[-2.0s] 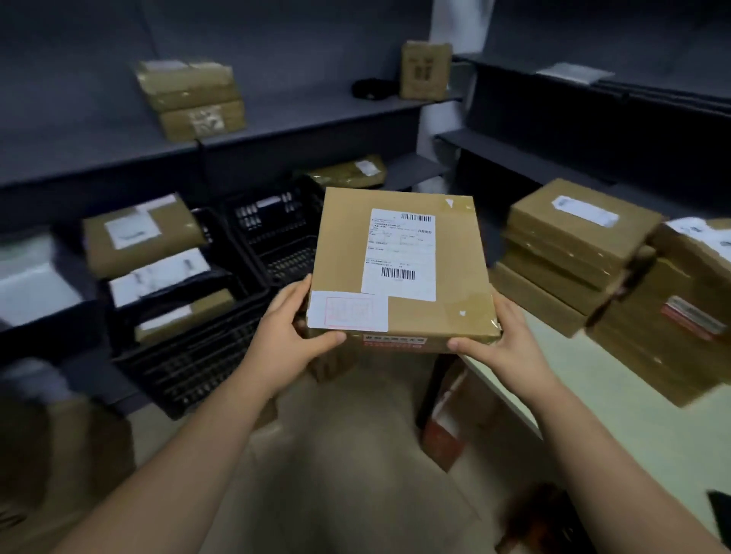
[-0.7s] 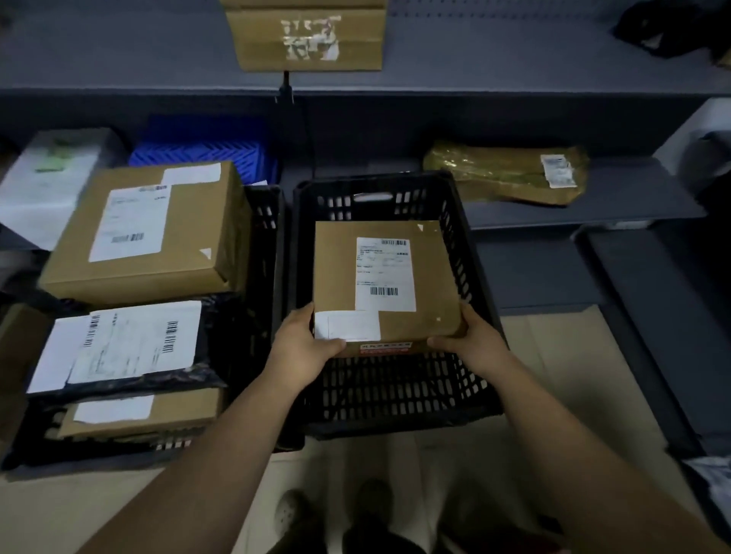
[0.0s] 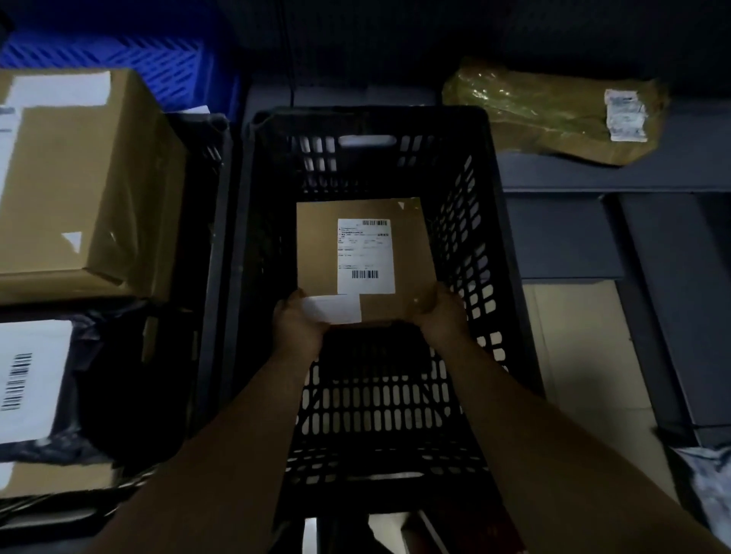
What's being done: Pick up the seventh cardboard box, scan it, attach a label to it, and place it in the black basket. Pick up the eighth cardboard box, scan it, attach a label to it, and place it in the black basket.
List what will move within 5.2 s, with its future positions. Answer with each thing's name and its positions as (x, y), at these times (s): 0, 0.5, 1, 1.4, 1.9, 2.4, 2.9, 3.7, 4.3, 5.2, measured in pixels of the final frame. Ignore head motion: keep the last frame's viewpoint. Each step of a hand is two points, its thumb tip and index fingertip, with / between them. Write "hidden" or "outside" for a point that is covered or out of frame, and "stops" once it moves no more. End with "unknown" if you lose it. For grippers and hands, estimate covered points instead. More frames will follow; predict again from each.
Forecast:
cardboard box with shipping label and red seal: (363, 260) (360, 252) (377, 247) (377, 247) (377, 247) (377, 247) (377, 247) (377, 247) (377, 247) hidden
left hand: (329, 321)/(312, 298) (325, 310)/(299, 283) (339, 299)/(318, 274) (328, 430)/(345, 325) unknown
right hand: (402, 313)/(428, 287) (393, 301)/(428, 272) (395, 310)/(417, 277) (440, 460)/(485, 381) unknown

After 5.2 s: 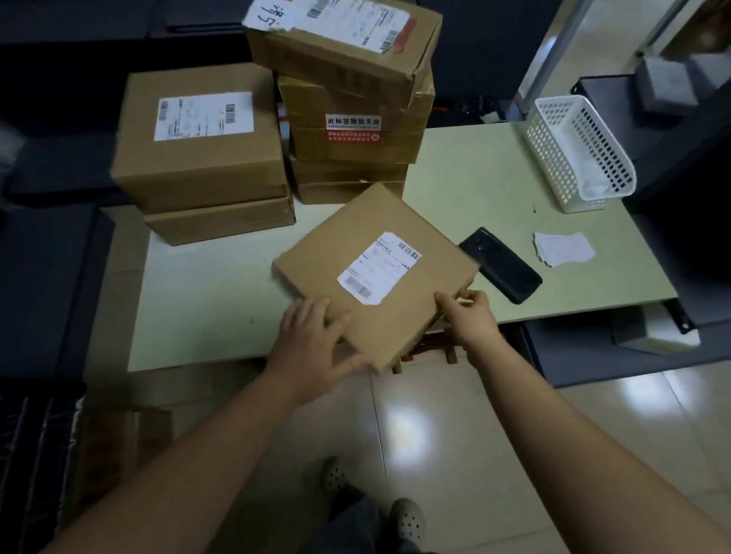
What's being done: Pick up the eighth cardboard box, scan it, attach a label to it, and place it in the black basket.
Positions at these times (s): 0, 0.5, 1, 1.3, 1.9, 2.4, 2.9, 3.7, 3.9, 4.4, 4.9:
cardboard box with clipped-corner shipping label: (377, 272) (391, 259) (448, 252) stops
black smartphone: (500, 265) (500, 265) (496, 258) (513, 251) (566, 271) (504, 264) (505, 273) stops
white sticker label with red outline: hidden hidden hidden hidden hidden hidden (565, 248) (571, 201) (570, 172) (575, 107) (605, 85)
left hand: (364, 354)/(341, 325) (388, 307)/(346, 271) (407, 301)/(359, 264) (410, 305)/(371, 292) (414, 311)/(380, 287) (441, 295)/(413, 274) (489, 253)/(463, 233) (534, 211)/(506, 185) (548, 172)/(517, 143) (544, 105)/(518, 82) (613, 99)/(611, 75)
right hand: (438, 291)/(454, 292) (451, 277)/(460, 252) (489, 281)/(497, 247) (515, 272)/(509, 235) (575, 291)/(527, 249) (501, 289)/(500, 252) (582, 241)/(594, 237) (597, 199)/(602, 202) (599, 169)/(613, 168) (607, 119)/(632, 107) (608, 99)/(618, 98)

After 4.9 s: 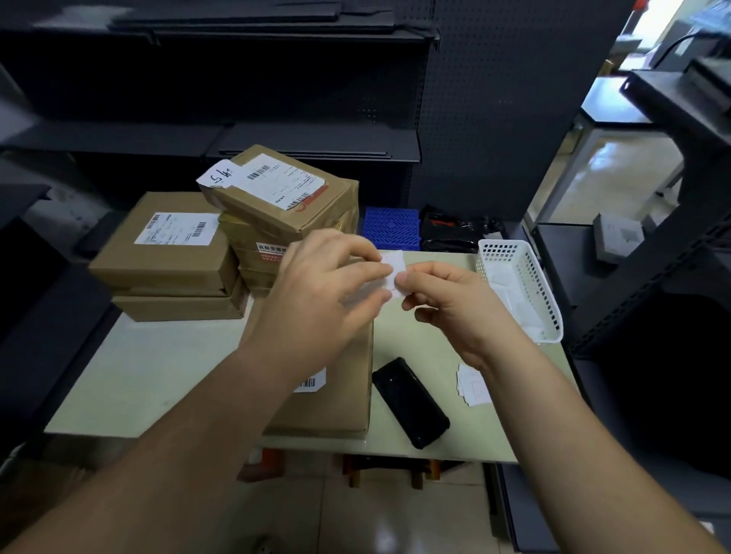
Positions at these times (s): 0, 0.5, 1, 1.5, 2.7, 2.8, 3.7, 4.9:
white sticker label with red outline: (383, 272) (385, 286) (408, 295) (410, 307) (407, 308) (410, 306) (417, 283) (399, 238)
left hand: (383, 285)/(383, 266) (386, 289)/(400, 263) (401, 299)/(416, 283) (401, 310)/(417, 298) (396, 313)/(412, 298) (399, 312)/(414, 296) (412, 304)/(415, 292) (387, 256)/(395, 249)
right hand: (396, 280)/(396, 283) (400, 284)/(379, 282) (424, 313)/(406, 304) (416, 319)/(412, 322) (413, 318)/(412, 322) (416, 317)/(415, 321) (414, 304)/(413, 311) (396, 258)/(394, 264)

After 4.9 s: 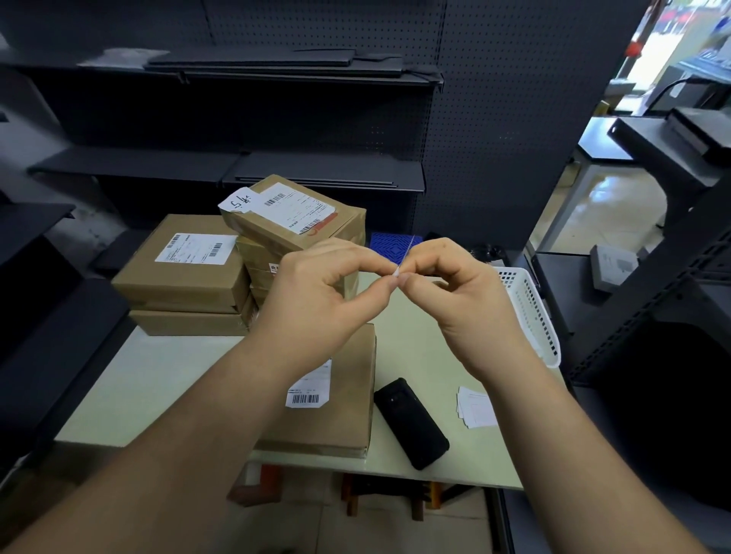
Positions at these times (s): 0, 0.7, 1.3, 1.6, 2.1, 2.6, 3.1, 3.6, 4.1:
white sticker label with red outline: (401, 262) (369, 202) (338, 181) (323, 176) (311, 181) (363, 223) (504, 253) (466, 282) (403, 293)
translucent sticker backing paper: hidden hidden hidden hidden hidden (383, 217) (518, 261) (540, 304) hidden
left hand: (390, 277)/(397, 271) (379, 227)/(386, 214) (349, 200)/(356, 194) (335, 196)/(341, 191) (326, 199)/(329, 192) (365, 214)/(370, 212) (479, 252)/(486, 252) (443, 283)/(448, 282) (386, 293)/(391, 295)
right hand: (398, 279)/(396, 284) (388, 226)/(385, 221) (359, 203)/(351, 202) (340, 198)/(335, 200) (329, 202)/(326, 205) (388, 227)/(384, 227) (521, 266)/(524, 266) (547, 313)/(544, 310) (457, 303)/(449, 305)

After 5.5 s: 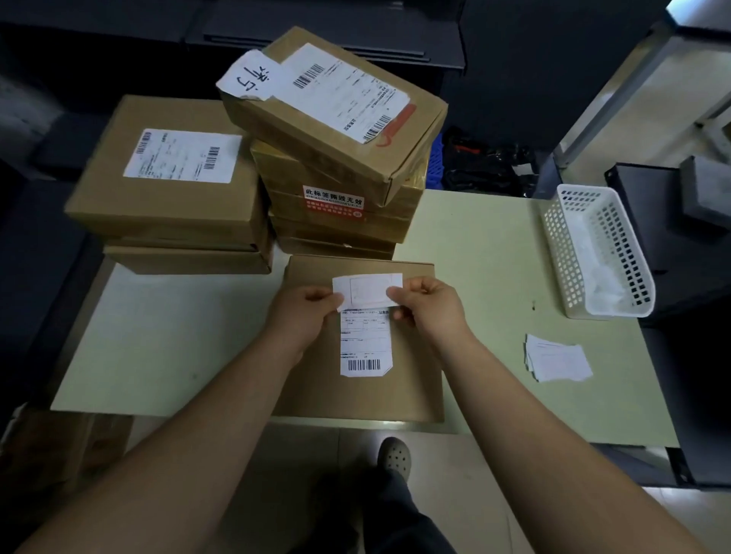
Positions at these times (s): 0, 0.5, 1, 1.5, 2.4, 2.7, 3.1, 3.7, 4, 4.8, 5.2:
cardboard box with clipped-corner shipping label: (360, 340) (360, 340) (360, 340) (360, 340) (328, 347) (161, 389) outside outside outside outside outside
white sticker label with red outline: (368, 290) (359, 271) (358, 270) (358, 273) (309, 332) outside hidden hidden hidden outside outside
left hand: (340, 293)/(341, 296) (333, 272)/(321, 263) (331, 271)/(322, 260) (318, 309)/(309, 272) (296, 513)/(227, 444) outside unknown
right hand: (390, 291)/(395, 294) (386, 265)/(387, 276) (388, 266)/(399, 261) (408, 302)/(416, 280) (424, 482)/(426, 390) outside/(302, 462) outside outside outside outside outside

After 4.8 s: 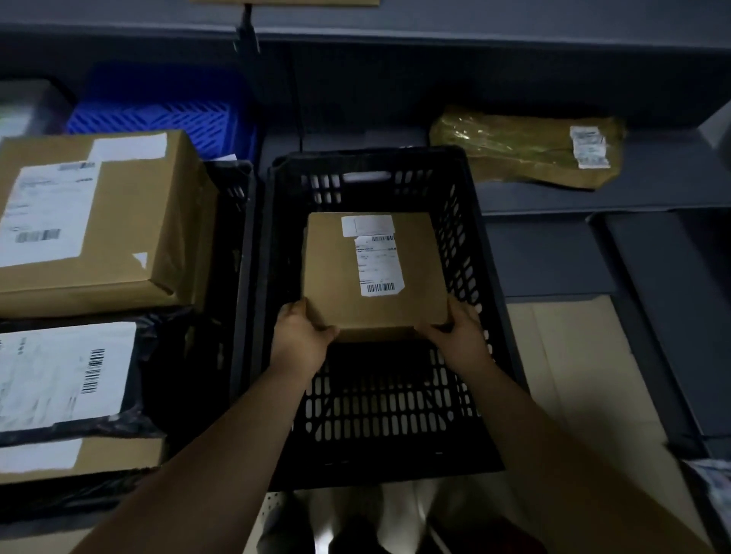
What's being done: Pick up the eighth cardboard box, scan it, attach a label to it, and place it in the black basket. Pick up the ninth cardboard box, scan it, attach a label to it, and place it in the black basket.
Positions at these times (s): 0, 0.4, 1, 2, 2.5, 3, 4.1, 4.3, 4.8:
cardboard box with clipped-corner shipping label: (373, 274) (365, 255) (371, 253) (371, 253) (371, 253) (371, 253) hidden hidden hidden
white sticker label with red outline: (368, 225) (362, 211) (354, 233) hidden hidden hidden hidden hidden hidden
left hand: (336, 324)/(303, 297) (334, 313)/(307, 287) (378, 349)/(381, 303) unknown
right hand: (414, 326)/(436, 296) (407, 307)/(435, 274) (441, 373)/(468, 330) unknown

